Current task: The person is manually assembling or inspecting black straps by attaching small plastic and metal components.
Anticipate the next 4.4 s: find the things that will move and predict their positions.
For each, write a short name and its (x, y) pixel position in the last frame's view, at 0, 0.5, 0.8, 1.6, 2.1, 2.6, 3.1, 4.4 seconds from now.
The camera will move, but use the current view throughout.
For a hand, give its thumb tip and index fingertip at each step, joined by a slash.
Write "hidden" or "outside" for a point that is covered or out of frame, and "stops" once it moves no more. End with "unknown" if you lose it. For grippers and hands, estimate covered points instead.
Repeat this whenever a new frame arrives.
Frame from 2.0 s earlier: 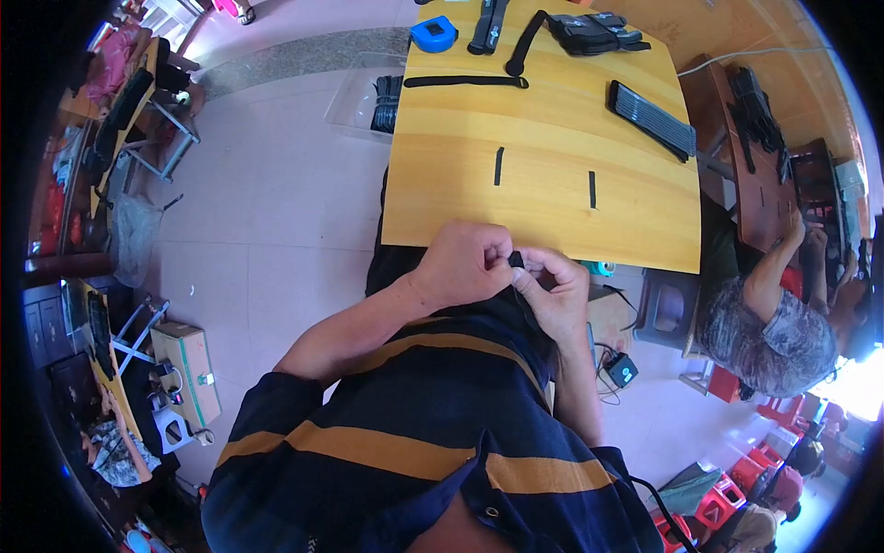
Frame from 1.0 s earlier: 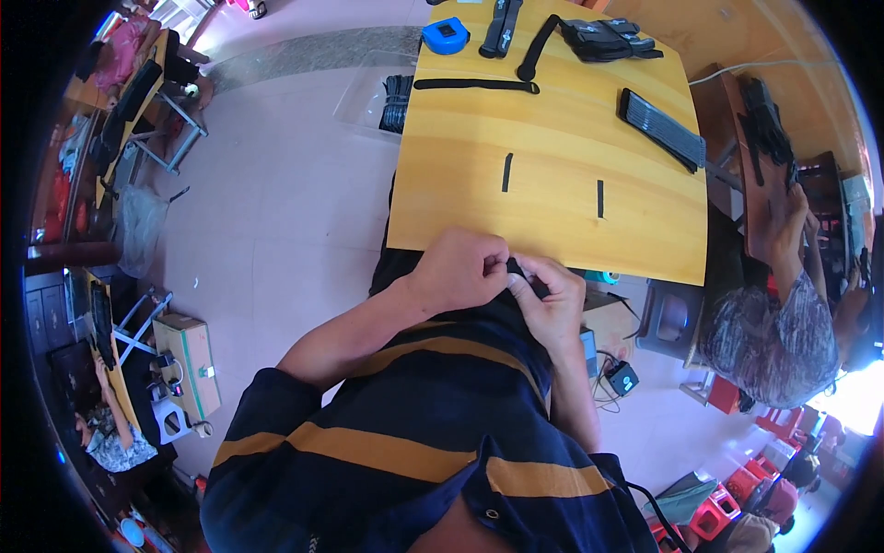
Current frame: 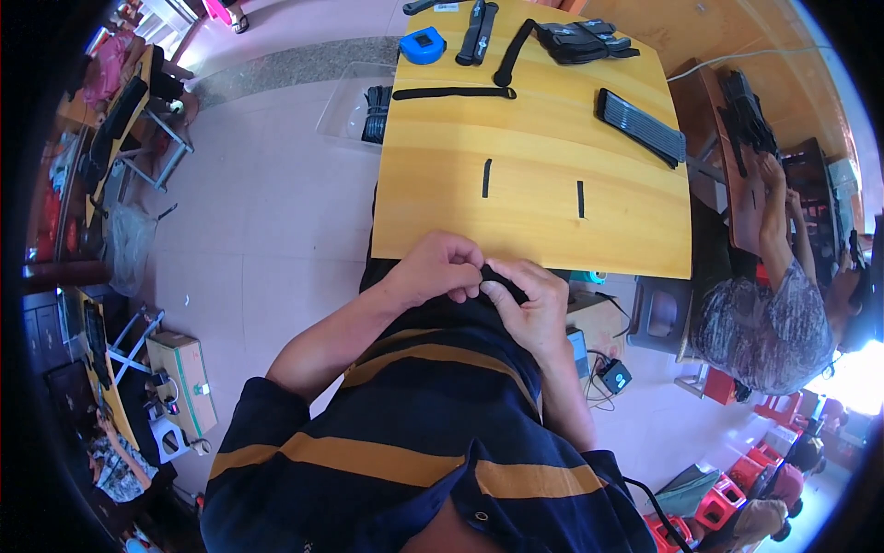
left hand: (477, 276)/(481, 275) (473, 281)/(473, 284) (473, 282)/(465, 282) (495, 286)/(477, 290) (516, 296)/(489, 289) (508, 282)/(497, 283) (515, 279)/(505, 295) (345, 39)/(345, 66)
right hand: (489, 284)/(493, 262) (487, 288)/(491, 266) (484, 293)/(488, 267) (506, 274)/(512, 288) (515, 268)/(522, 280) (527, 264)/(510, 289) (528, 259)/(504, 287) (601, 274)/(579, 296)

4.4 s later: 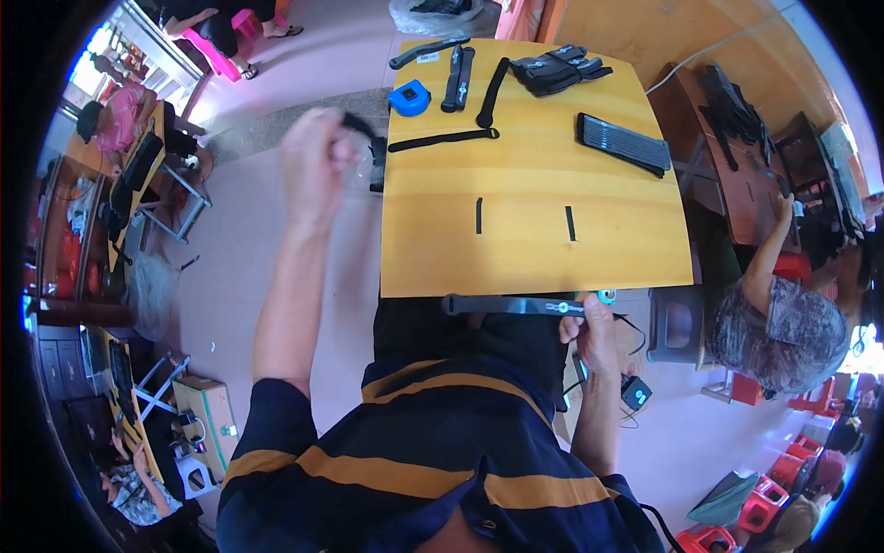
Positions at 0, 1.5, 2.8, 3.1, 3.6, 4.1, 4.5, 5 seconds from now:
dark strap stack with white logo: (514, 304) (494, 275) (493, 255) stops
single black hook-and-loop strap: (362, 129) (449, 161) (436, 173) stops
left hand: (331, 110)/(335, 133) (399, 164)/(390, 175) (522, 164)/(523, 143) (573, 144)/(572, 108) (577, 157)/(576, 126) (586, 157)/(578, 126) (582, 157)/(575, 123) (598, 154)/(603, 107)
right hand: (595, 293)/(578, 316) (563, 256)/(550, 286) (608, 161)/(606, 119) (601, 162)/(600, 126) (601, 161)/(600, 130) (597, 160)/(600, 127) (593, 163)/(600, 124) (669, 160)/(689, 154)

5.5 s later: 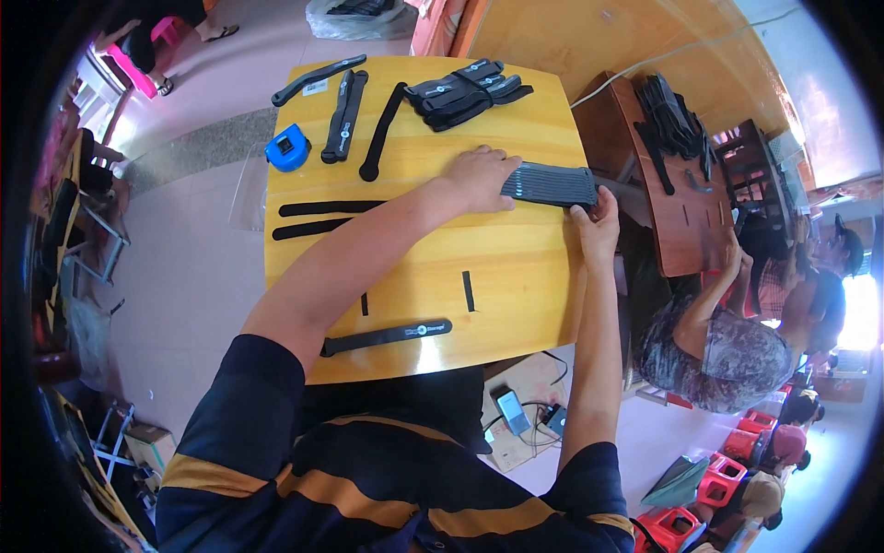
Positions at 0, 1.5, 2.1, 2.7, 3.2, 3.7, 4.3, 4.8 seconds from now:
gray ribbed sheet of strips: (544, 184) (546, 183) (567, 167) (659, 54) (588, 184) (540, 247) (536, 246) (539, 209)
left hand: (507, 202)/(513, 159) (497, 185)/(496, 183) (521, 144)/(525, 143) (626, 22)/(627, 22) (508, 165)/(541, 151) (485, 297)/(495, 234) (483, 278)/(519, 228) (503, 241)/(520, 188)
right hand: (572, 206)/(595, 187) (515, 223)/(518, 206) (476, 217)/(495, 195) (471, 218)/(491, 195) (574, 208)/(552, 184) (594, 238)/(560, 193) (583, 222)/(559, 225) (582, 208)/(574, 213)

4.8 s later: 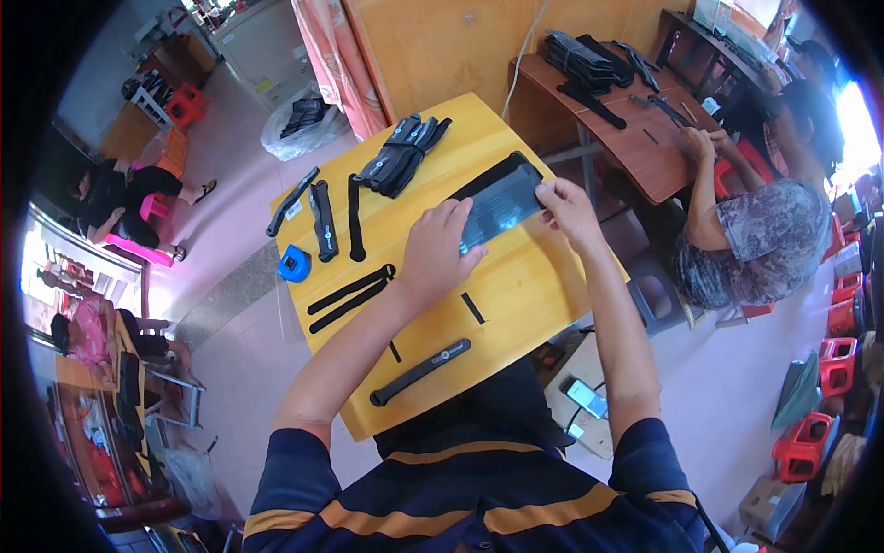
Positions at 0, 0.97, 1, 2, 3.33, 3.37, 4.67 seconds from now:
dark strap stack with white logo: (420, 371) (420, 371) (420, 371) (420, 371) (429, 364) (431, 366) (445, 409)
gray ribbed sheet of strips: (495, 210) (502, 188) (502, 188) (490, 196) stops
left hand: (480, 252)/(468, 204) (494, 218)/(480, 184) (494, 218)/(480, 185) (498, 209)/(477, 176) (414, 393)/(402, 376) (415, 395)/(404, 379) (430, 424)/(429, 422)
right hand: (538, 189)/(536, 196) (541, 166)/(542, 167) (541, 167)/(542, 168) (486, 168)/(500, 153) (489, 303)/(485, 282) (491, 311)/(486, 290) (443, 427)/(434, 401)

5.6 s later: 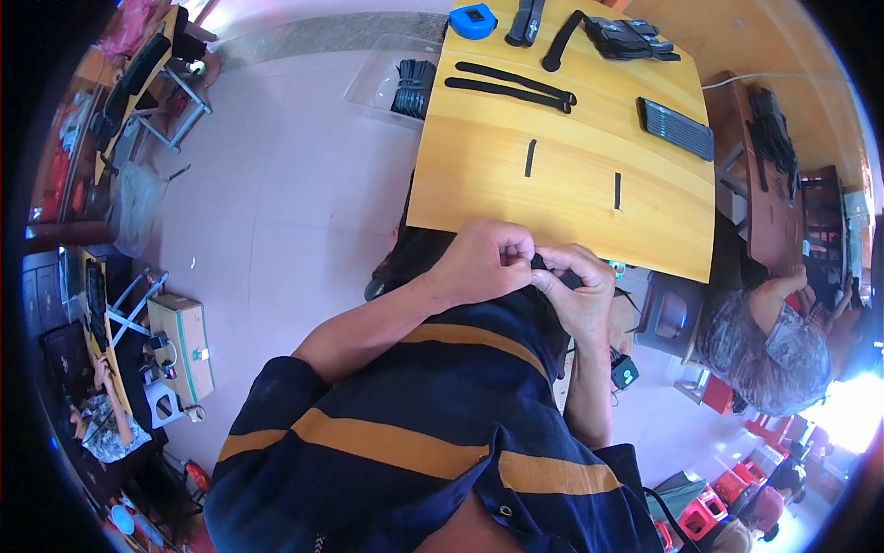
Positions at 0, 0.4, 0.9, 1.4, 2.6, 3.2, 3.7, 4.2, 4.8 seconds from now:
left hand: (523, 268)/(518, 269) (535, 259)/(532, 259) (521, 258)/(517, 256) (521, 258)/(520, 257) (518, 251)/(516, 262) (517, 253)/(513, 259) (518, 258)/(516, 264) (519, 249)/(521, 256) (514, 257)/(512, 262)

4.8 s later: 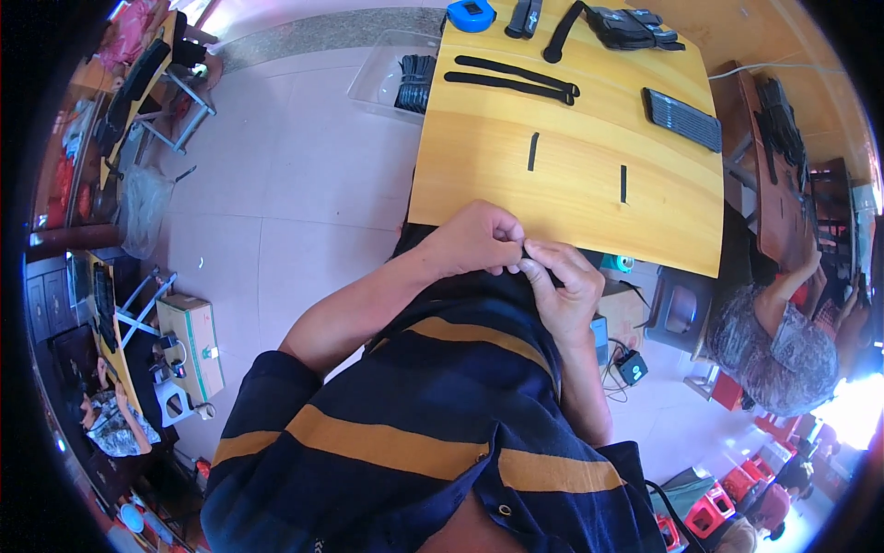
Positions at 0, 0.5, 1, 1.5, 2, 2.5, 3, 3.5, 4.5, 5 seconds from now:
left hand: (518, 253)/(516, 258) (518, 257)/(518, 261) (517, 253)/(515, 261) (516, 256)/(517, 264) (516, 254)/(510, 259) (524, 249)/(522, 255) (532, 253)/(531, 260) (528, 274)/(508, 260) (536, 259)/(524, 263) (532, 248)/(519, 263)
right hand: (527, 260)/(531, 244) (524, 264)/(528, 248) (520, 265)/(525, 249) (521, 266)/(525, 252) (519, 267)/(523, 253) (534, 253)/(545, 267) (549, 247)/(533, 267) (545, 251)/(538, 274) (541, 245)/(527, 266) (552, 238)/(532, 266)

